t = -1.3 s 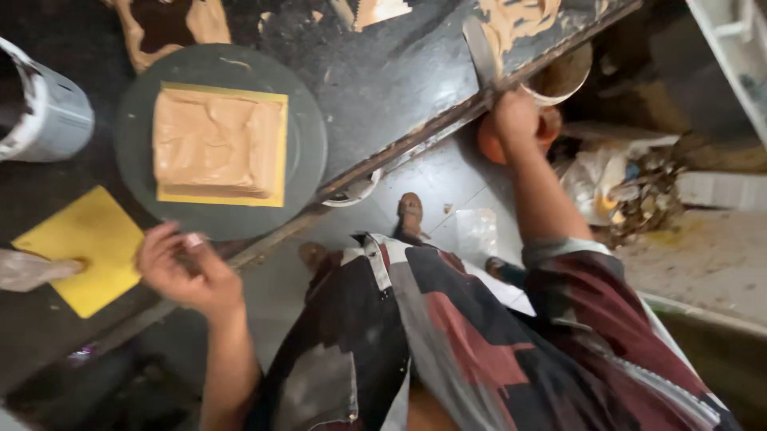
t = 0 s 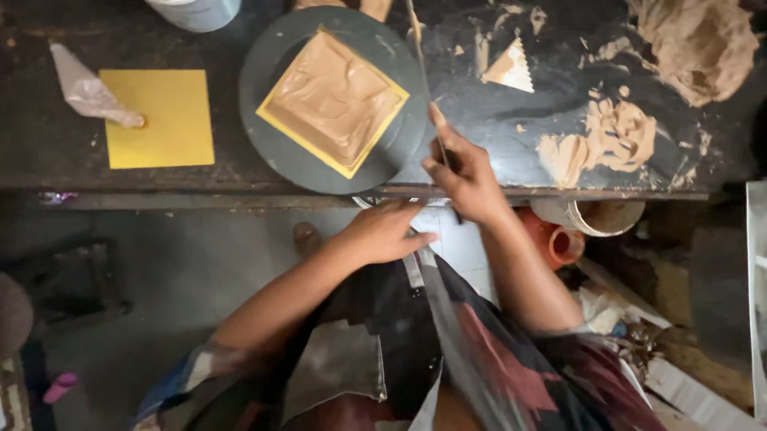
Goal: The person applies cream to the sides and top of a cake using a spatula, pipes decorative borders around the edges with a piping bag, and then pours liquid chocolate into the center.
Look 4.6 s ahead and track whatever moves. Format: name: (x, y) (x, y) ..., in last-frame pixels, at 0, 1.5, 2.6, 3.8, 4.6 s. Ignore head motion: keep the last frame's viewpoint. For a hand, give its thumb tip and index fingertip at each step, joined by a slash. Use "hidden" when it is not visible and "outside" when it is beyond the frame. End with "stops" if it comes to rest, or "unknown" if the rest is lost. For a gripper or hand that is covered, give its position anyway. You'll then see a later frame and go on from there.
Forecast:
round grey cake turntable: (334, 101) (334, 101) (356, 99) stops
smooth frosted square cake on gold board: (332, 102) (332, 102) (359, 96) stops
long metal spatula with black handle: (431, 108) (596, 203) (470, 120) (562, 182) (505, 111)
left hand: (426, 229)/(416, 206) (474, 230)/(455, 219) (334, 172)/(333, 180) (465, 230)/(452, 219) (313, 155)/(315, 159)
right hand: (430, 165)/(452, 107) (713, 155)/(723, 148) (489, 166)/(495, 143) (687, 150)/(694, 139) (514, 153)/(526, 127)

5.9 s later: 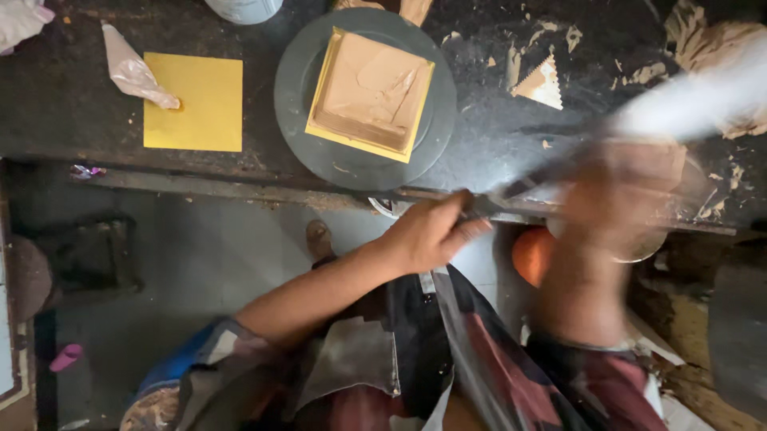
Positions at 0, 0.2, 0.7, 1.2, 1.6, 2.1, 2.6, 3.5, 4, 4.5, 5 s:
round grey cake turntable: (366, 98) (366, 98) (366, 98) (378, 104) (376, 103) (376, 101) (376, 101) (392, 96) (392, 97) (401, 98) (401, 98)
smooth frosted square cake on gold board: (370, 93) (370, 93) (370, 93) (380, 99) (375, 100) (375, 99) (375, 99) (393, 91) (390, 92) (401, 95) (401, 95)
long metal spatula with black handle: (599, 144) (559, 191) (493, 107) (481, 142) (452, 132) (398, 128) (572, 183) (489, 85) (452, 99) (482, 110) (582, 176)
left hand: (477, 221)/(466, 214) (468, 232)/(450, 221) (440, 195)/(427, 176) (325, 167)/(316, 155) (367, 189)/(358, 174) (408, 216)/(416, 208) (491, 226)/(474, 217) (341, 167)/(345, 168) (334, 156)/(337, 155) (439, 216)/(445, 208) (497, 230)/(471, 230)
right hand: (562, 154)/(555, 162) (661, 179)/(655, 176) (481, 162)/(506, 123) (486, 183)/(493, 173) (462, 178)/(470, 171) (422, 167)/(416, 151) (720, 176)/(722, 166) (502, 132)/(511, 121) (465, 141)/(470, 126) (477, 157)/(474, 160) (664, 192)/(676, 181)

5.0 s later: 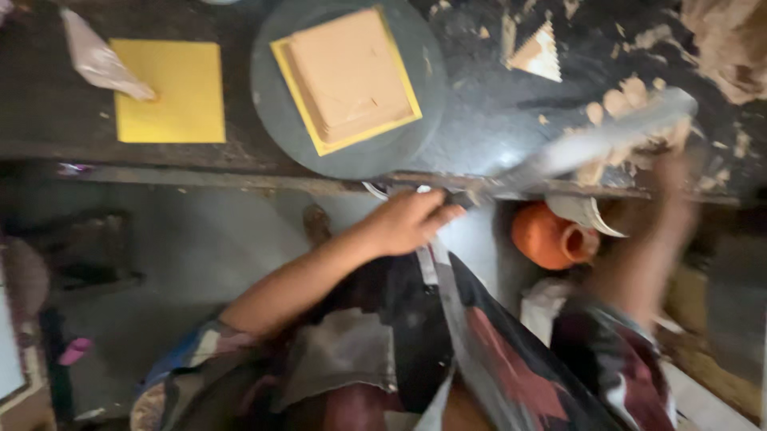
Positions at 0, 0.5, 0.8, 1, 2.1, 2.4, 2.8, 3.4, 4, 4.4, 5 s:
round grey cake turntable: (348, 84) (348, 84) (348, 75) (350, 82) (345, 73) (345, 73) (345, 73) (346, 72) (343, 76) (289, 90) (289, 90)
smooth frosted square cake on gold board: (346, 79) (346, 79) (349, 76) (352, 84) (348, 74) (348, 74) (348, 74) (347, 67) (337, 74) (283, 89) (283, 89)
long metal spatula with black handle: (551, 159) (499, 93) (443, 92) (430, 96) (611, 133) (553, 192) (514, 115) (443, 87) (408, 84) (364, 136) (524, 194)
left hand: (464, 220)/(439, 220) (385, 168)/(375, 155) (295, 147)/(289, 133) (306, 154)/(289, 133) (485, 216)/(486, 197) (472, 231)/(464, 218) (467, 196)/(456, 189) (315, 150)/(311, 153) (317, 153)/(313, 153) (337, 177)/(327, 178) (440, 224)/(421, 211)
right hand: (645, 168)/(658, 156) (473, 147)/(506, 107) (449, 137)/(455, 122) (440, 134)/(447, 121) (589, 133)/(588, 148) (646, 157)/(655, 151) (469, 155)/(490, 121) (450, 129)/(457, 122) (422, 129)/(430, 120) (397, 163)/(390, 159) (669, 120)/(660, 133)

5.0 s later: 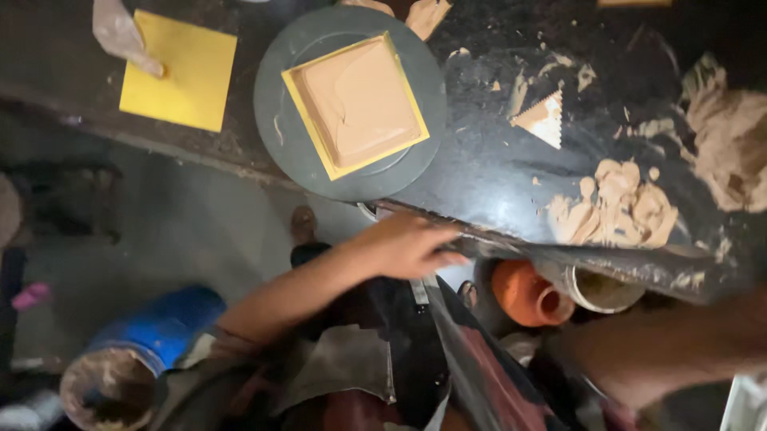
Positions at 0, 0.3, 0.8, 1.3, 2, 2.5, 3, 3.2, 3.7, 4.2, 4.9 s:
round grey cake turntable: (351, 103) (351, 103) (361, 103) (370, 102) (360, 108) stops
long metal spatula with black handle: (551, 254) (458, 184) (504, 139) (488, 118) (402, 114) (445, 120) (534, 208) (475, 176) (476, 119) (428, 139) hidden
left hand: (465, 264)/(446, 247) (411, 238)/(402, 242) (299, 120)/(268, 108) (305, 153)/(308, 155) (309, 168)/(311, 161) (364, 238)/(376, 219) (447, 239)/(436, 231) (425, 216)/(414, 213) (413, 214)/(397, 184) (341, 212)/(337, 193) outside
right hand: (682, 215)/(671, 225) (599, 199)/(591, 209) (484, 168)/(495, 120) (474, 156)/(488, 123) (408, 164)/(410, 134) (420, 172)/(416, 167) (642, 198)/(641, 203) (570, 199)/(573, 204) (514, 216)/(559, 189) (502, 154)/(553, 131) (67, 69)/(81, 4)

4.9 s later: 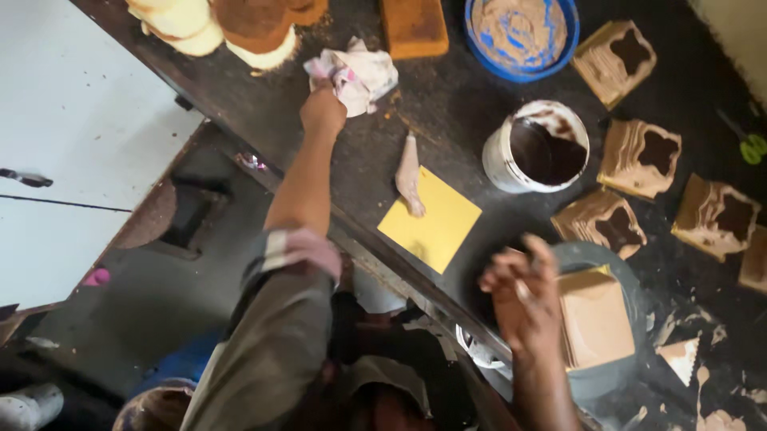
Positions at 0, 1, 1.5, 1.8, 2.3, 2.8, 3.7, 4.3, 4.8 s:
round grey cake turntable: (581, 318) (581, 318) (581, 318) (581, 318) (581, 318) (609, 398) (602, 373) stops
smooth frosted square cake on gold board: (593, 318) (593, 318) (593, 318) (593, 318) (593, 318) (617, 403) (604, 374) stops
white serrated triangular scraper: (681, 358) (681, 358) (681, 358) (681, 358) (681, 358) (681, 358) (681, 358) (690, 406) (700, 348)
crumpled patterned cloth: (352, 77) (329, 156) (419, 170) (521, 281) stops
left hand: (340, 100)/(329, 77) (329, 153)/(324, 147) (423, 167)/(402, 123) (598, 409)/(618, 353) outside/(632, 404) (579, 371)/(563, 341) outside outside (744, 407)/(718, 390)
right hand: (527, 287)/(538, 242) (323, 195)/(326, 177) (446, 276)/(449, 247) (582, 412)/(588, 365) outside outside outside outside outside

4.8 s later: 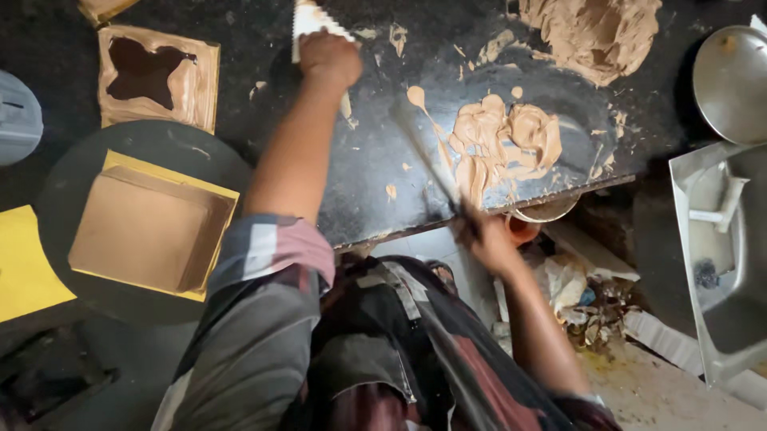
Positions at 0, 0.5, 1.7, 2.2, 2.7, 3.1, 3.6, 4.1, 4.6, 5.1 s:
round grey cake turntable: (150, 221) (150, 221) (150, 221) (150, 221) (150, 221) (150, 221) (150, 221) (82, 263) outside outside
long metal spatula with black handle: (441, 177) (349, 207) (314, 130) stops
white serrated triangular scraper: (314, 26) (251, 29) stops
piping bag of cream: outside outside outside outside (29, 429) (71, 361) (144, 350) (219, 303) (237, 302) (202, 333)
left hand: (360, 53)/(344, 58) (343, 66)/(338, 36) outside outside outside outside outside outside outside/(6, 285) (73, 419)/(73, 372)
right hand: (464, 225)/(464, 204) (399, 234)/(391, 196) (226, 241)/(235, 226) outside outside outside outside (92, 416)/(141, 401) (104, 413)/(162, 389) outside/(98, 430)

